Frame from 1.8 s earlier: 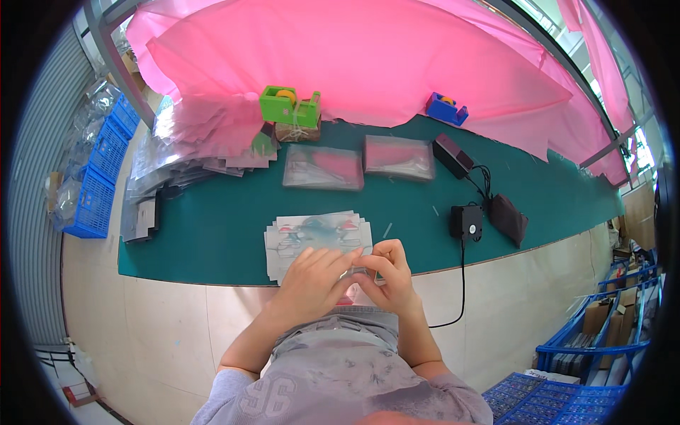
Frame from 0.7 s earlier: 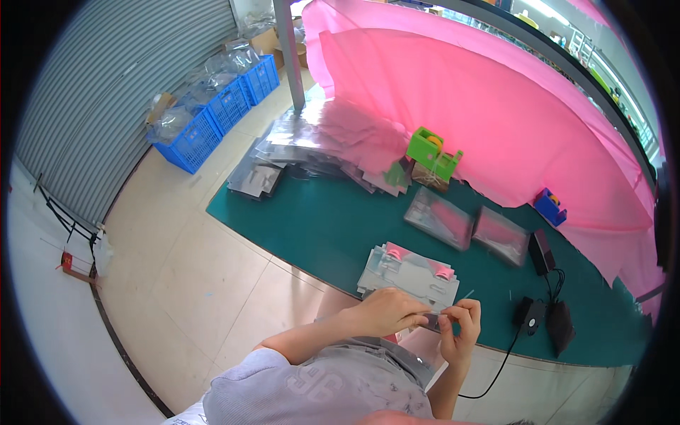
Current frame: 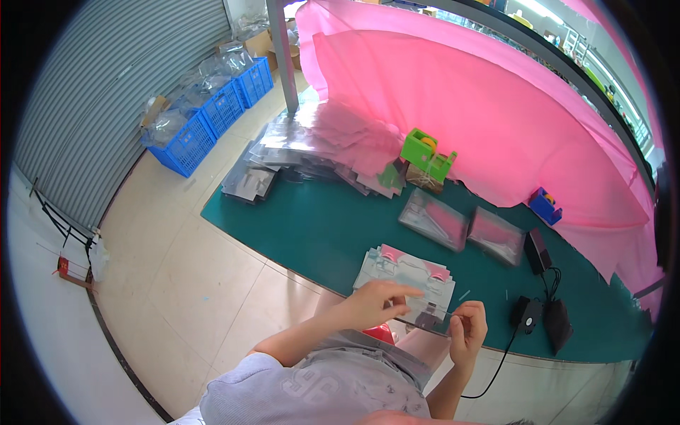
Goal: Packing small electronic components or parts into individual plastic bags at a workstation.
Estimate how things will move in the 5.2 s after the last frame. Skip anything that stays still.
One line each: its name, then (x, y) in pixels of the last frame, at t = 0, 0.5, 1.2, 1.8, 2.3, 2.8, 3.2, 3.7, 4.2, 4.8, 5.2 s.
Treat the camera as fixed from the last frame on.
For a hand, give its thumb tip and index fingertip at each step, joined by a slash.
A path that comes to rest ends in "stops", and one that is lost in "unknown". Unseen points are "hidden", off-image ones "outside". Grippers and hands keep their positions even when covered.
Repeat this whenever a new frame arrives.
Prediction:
clear plastic box blank: (414, 317) (404, 316) (415, 313) (408, 309) (416, 309) (419, 311) (425, 308) (426, 309) (435, 315) (436, 315) (448, 229)
left hand: (407, 313)/(421, 297) (417, 309)/(438, 286) (423, 315)/(440, 289) (404, 308)/(412, 298) (407, 300)/(411, 290) (398, 305)/(405, 292) (400, 306)/(409, 288) (396, 311)/(402, 305) (405, 323)/(418, 303) (397, 320)/(412, 315) (409, 225)/(408, 209)
right hand: (449, 316)/(453, 315) (424, 315)/(425, 300) (431, 310)/(436, 298) (425, 304)/(431, 298) (440, 305)/(444, 300) (450, 305)/(454, 299) (458, 306)/(462, 301) (461, 306)/(466, 300) (476, 315)/(476, 309) (475, 307)/(477, 303) (480, 258)/(489, 244)

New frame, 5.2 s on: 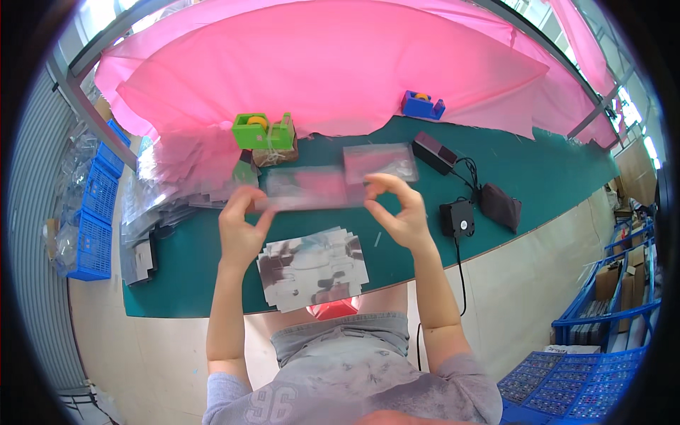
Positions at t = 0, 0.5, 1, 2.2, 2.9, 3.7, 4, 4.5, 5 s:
stack of folded clear plastic blanks: (306, 186) (306, 186) (306, 186) (306, 186) (312, 188) (313, 188) (313, 190) (315, 199) (315, 197)
left hand: (277, 214)/(266, 200) (286, 215)/(285, 205) (289, 215)/(285, 178) (284, 214)/(285, 180) (289, 211)/(272, 174) (283, 203)/(278, 190) stops
right hand: (368, 203)/(367, 185) (340, 213)/(338, 210) (346, 203)/(346, 201) (342, 208)/(343, 206) (348, 199)/(348, 197) (342, 203)/(344, 199) (327, 176)/(330, 165) (322, 180)/(329, 174) (309, 179)/(310, 172)

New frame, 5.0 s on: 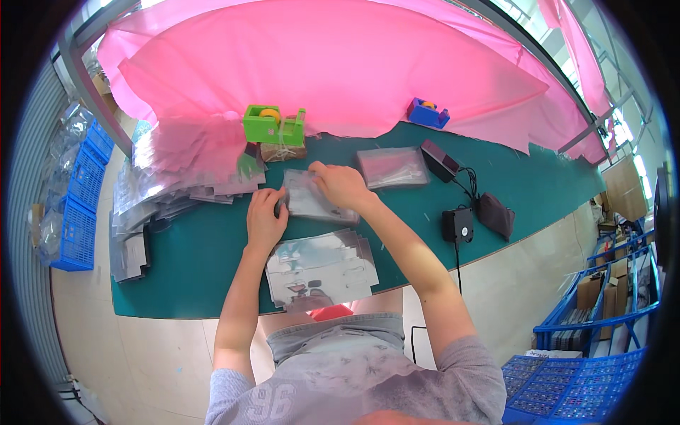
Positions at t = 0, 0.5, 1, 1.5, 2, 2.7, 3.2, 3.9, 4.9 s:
stack of folded clear plastic blanks: (322, 198) (318, 196) (312, 201) (303, 197) (316, 201) stops
clear plastic box blank: (321, 270) (321, 270) (321, 270) (321, 270) (319, 274) (334, 288) (343, 293) (345, 297) (347, 296)
left hand: (281, 205)/(281, 190) (280, 204)/(279, 186) (276, 213)/(280, 195) (273, 210)/(278, 190) (268, 209)/(270, 196) (341, 303)/(316, 253) (352, 294)/(355, 258) (347, 302)/(345, 285) (334, 307)/(337, 288)
right hand: (313, 179)/(313, 171) (314, 173)/(311, 167) (313, 200)/(305, 185) (311, 200)/(301, 185) (319, 310)/(296, 283) (371, 302)/(358, 295) (362, 287)/(360, 275) (363, 287)/(362, 284) (380, 279)/(381, 276)

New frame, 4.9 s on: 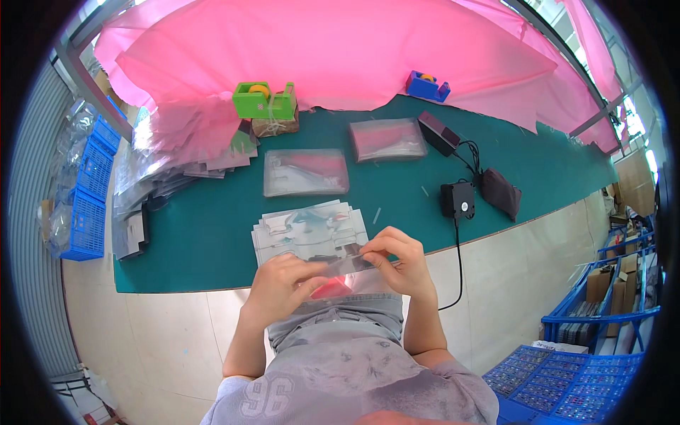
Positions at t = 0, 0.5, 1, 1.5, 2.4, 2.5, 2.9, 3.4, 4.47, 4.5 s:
clear plastic box blank: (335, 271) (324, 261) (329, 267) (331, 270) (332, 264) (336, 264) (341, 261) (346, 262) (349, 254) (349, 254)
left hand: (318, 281)/(323, 260) (323, 260)/(322, 225) (339, 269)/(335, 231) (335, 265)/(334, 249) (338, 266)/(334, 262) (341, 265)/(337, 263) (341, 264)/(337, 262) (342, 272)/(338, 267) (318, 273)/(322, 261) (314, 271)/(319, 257)
right hand: (368, 253)/(367, 249) (339, 260)/(331, 224) (349, 257)/(340, 235) (345, 257)/(336, 244) (355, 247)/(354, 242) (358, 246)/(357, 243) (370, 240)/(369, 240) (380, 237)/(377, 238) (402, 226)/(400, 228) (401, 226)/(398, 228)

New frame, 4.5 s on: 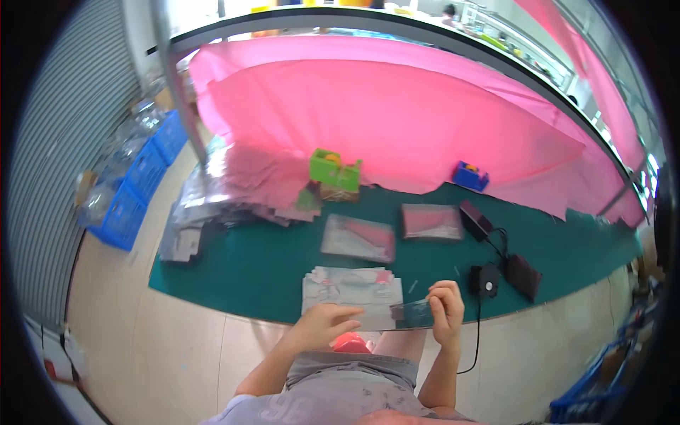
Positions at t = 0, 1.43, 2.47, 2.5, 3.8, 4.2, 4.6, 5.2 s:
clear plastic box blank: (382, 316) (370, 316) (362, 315) (362, 314) (362, 312) (365, 315) stops
left hand: (351, 322)/(358, 312) (377, 313)/(376, 307) (359, 315)/(365, 301) (356, 313)/(364, 295) (377, 316)/(382, 290) (376, 315)/(379, 302) (377, 315)/(378, 310) (377, 319)/(379, 309)
right hand: (434, 296)/(431, 298) (385, 303)/(382, 299) (404, 298)/(400, 298) (405, 298)/(402, 298) (387, 311)/(387, 296) (385, 309)/(384, 301) (386, 311)/(383, 302) (394, 308)/(392, 304)

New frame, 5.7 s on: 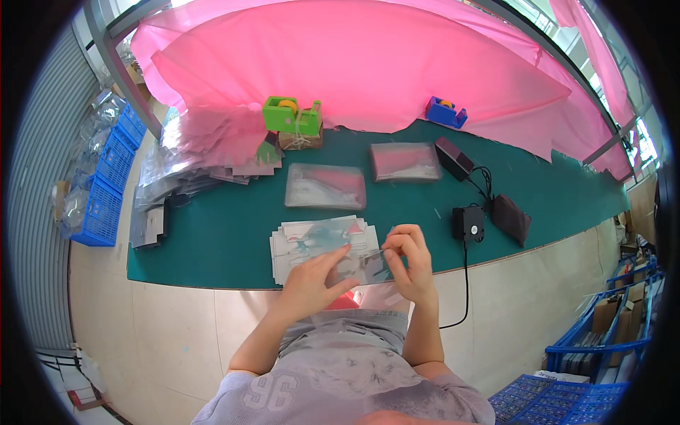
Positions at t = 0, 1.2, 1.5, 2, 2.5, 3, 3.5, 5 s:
clear plastic box blank: (351, 272) (345, 278) (345, 279) (345, 280) (342, 279) (335, 278) (335, 272) (331, 188)
left hand: (352, 282)/(346, 249) (344, 282)/(340, 261) (342, 284)/(337, 273) (334, 283)/(330, 281) (322, 281)/(320, 279) (303, 279)/(304, 276) (296, 275)/(298, 266) (300, 211)/(307, 205)
right hand: (388, 250)/(385, 248) (360, 271)/(360, 265) (359, 273)/(360, 268) (364, 273)/(365, 266) (368, 279)/(373, 271) (367, 276)/(369, 271) (376, 270)/(369, 257) (359, 183)/(363, 168)

